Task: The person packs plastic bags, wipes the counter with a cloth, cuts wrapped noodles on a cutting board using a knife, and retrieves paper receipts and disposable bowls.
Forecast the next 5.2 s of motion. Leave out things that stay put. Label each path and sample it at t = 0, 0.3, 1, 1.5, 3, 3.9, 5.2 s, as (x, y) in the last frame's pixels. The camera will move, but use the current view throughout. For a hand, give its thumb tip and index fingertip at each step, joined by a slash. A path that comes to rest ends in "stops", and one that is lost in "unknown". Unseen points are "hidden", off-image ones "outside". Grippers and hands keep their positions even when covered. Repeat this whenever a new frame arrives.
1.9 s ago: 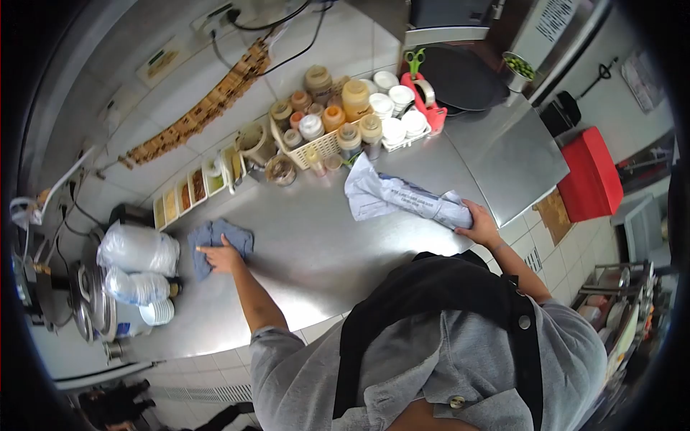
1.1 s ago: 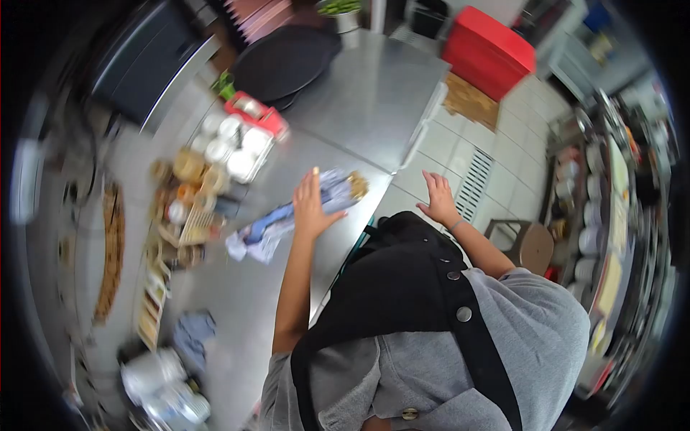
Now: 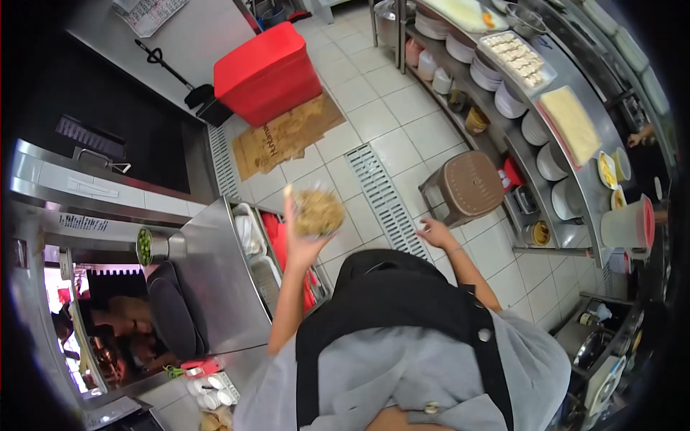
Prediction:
paper-wrapped bundle of stalks: (315, 215) (393, 125) (464, 143) (475, 173) outside hidden outside
orange-handled knife: (484, 17) (484, 17) (484, 17) hidden (491, 20) (480, 30) (473, 27)
cut root ends: (318, 212) (380, 110) (503, 118) (496, 197) outside hidden (477, 6)
left hand: (338, 231)/(290, 188) (407, 137)/(396, 116) (474, 129)/(483, 134) (474, 188)/(501, 178) (439, 6)/outside (464, 16)/(466, 2) (465, 3)/outside
right hand: (416, 231)/(422, 219) (463, 257)/(472, 254) (398, 299)/(391, 304) (402, 310)/(402, 311) (484, 14)/(491, 12) (473, 23)/(476, 26) (472, 9)/(474, 17)

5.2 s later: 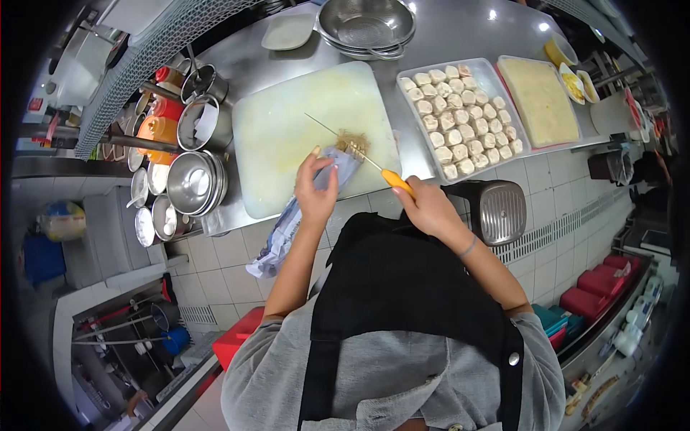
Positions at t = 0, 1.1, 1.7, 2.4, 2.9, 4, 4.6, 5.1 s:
paper-wrapped bundle of stalks: (300, 211) (298, 216) (296, 217) (296, 217) (297, 216) (290, 218) (260, 264) (255, 309)
orange-handled knife: (377, 167) (375, 182) (358, 169) (357, 165) (353, 126) (346, 108) stops
cut root ends: (353, 143) (349, 142) (344, 142) (349, 146) (349, 146) (346, 167) (327, 149) (158, 112)
left hand: (332, 165)/(315, 145) (338, 160)/(326, 140) (337, 160)/(319, 140) (338, 160)/(321, 141) (345, 189)/(303, 153) (325, 194)/(288, 159) (242, 253)/(217, 241) (237, 307)/(216, 294)
right hand: (397, 187)/(413, 192) (396, 200)/(412, 200) (375, 178)/(392, 179) (375, 180)/(390, 183) (375, 145)/(392, 150) (346, 184)/(335, 163) (320, 152)/(322, 149) (146, 122)/(150, 114)

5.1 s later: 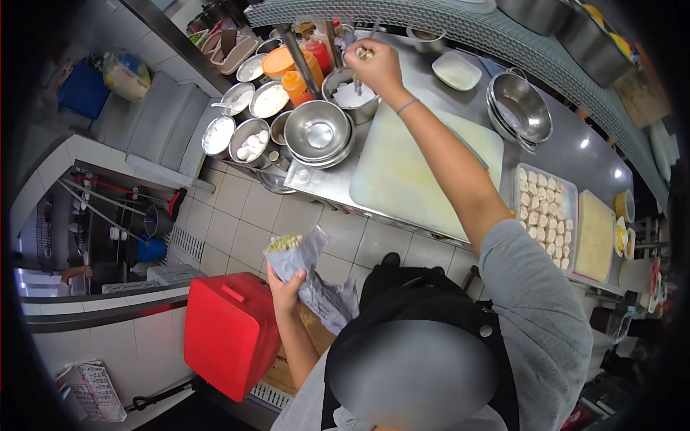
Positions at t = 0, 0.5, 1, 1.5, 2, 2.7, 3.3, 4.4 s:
paper-wrapped bundle of stalks: (307, 280) (298, 286) (451, 283) (547, 368) (563, 404) outside outside outside
left hand: (303, 269)/(280, 245) (302, 282)/(278, 258) (455, 311)/(453, 268) (546, 392)/(567, 370) (561, 426)/(577, 417) outside unknown
right hand: (349, 51)/(352, 48) (334, 85)/(336, 77) (497, 309)/(491, 307) outside unknown

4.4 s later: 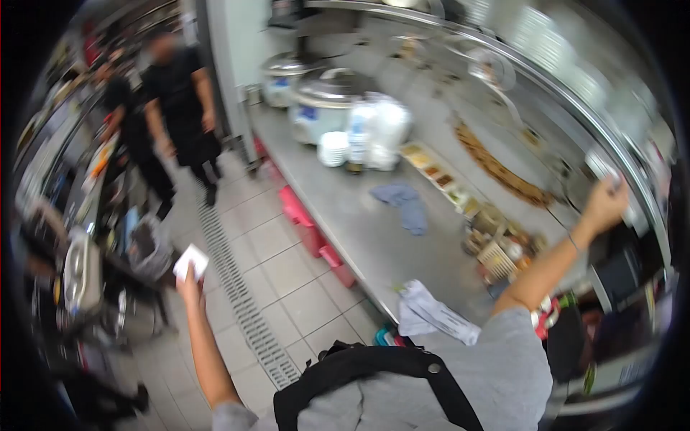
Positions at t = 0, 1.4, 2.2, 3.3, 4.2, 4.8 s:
white paper receipt: (616, 186) (628, 203) stops
white disposable bowl: hidden outside outside outside (336, 44) (153, 200)
white disposable bowl: hidden hidden hidden hidden (357, 38) (181, 158)
left hand: (190, 260)/(187, 257) (226, 227)/(229, 230) (385, 231)/(384, 223) outside (318, 46)/(309, 36) (135, 200)/(146, 200)
right hand: (610, 171)/(617, 171) (408, 258)/(412, 260) (445, 320)/(462, 313) (384, 216)/(415, 209) (354, 120)/(377, 101) (184, 165)/(183, 167)

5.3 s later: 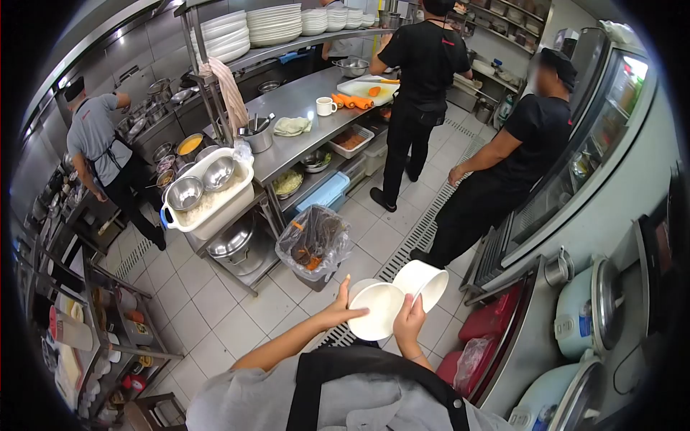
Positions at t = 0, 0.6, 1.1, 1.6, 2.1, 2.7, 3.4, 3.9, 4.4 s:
white disposable bowl: (375, 309) (290, 156) (290, 133) hidden hidden hidden hidden hidden hidden
white disposable bowl: (420, 286) (433, 264) (423, 294) outside outside outside hidden hidden hidden
left hand: (361, 297)/(348, 274) (280, 141)/(285, 156) (311, 170)/(304, 165) (399, 270)/(405, 264) (413, 340)/(420, 336) outside unknown
right hand: (409, 294)/(407, 291) (424, 262)/(424, 264) (437, 297)/(441, 296) outside outside outside outside outside outside

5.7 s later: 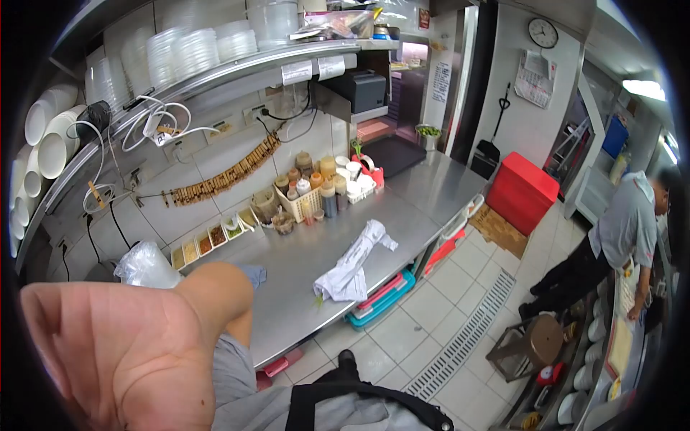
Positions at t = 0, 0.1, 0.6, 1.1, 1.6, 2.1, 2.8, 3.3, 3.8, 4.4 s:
white paper receipt: (296, 72) (296, 72) (296, 72) (318, 183) (353, 273) (392, 272) (427, 256) (458, 218) (451, 190) (455, 181)
right hand: (408, 384)/(410, 385) (411, 376)/(413, 378) (429, 330)/(431, 331) (412, 265)/(411, 268) (373, 162)/(374, 169) (375, 180)/(374, 182) (410, 202)/(412, 205) (465, 194)/(464, 194) (451, 183)/(451, 183) (455, 174)/(450, 170)

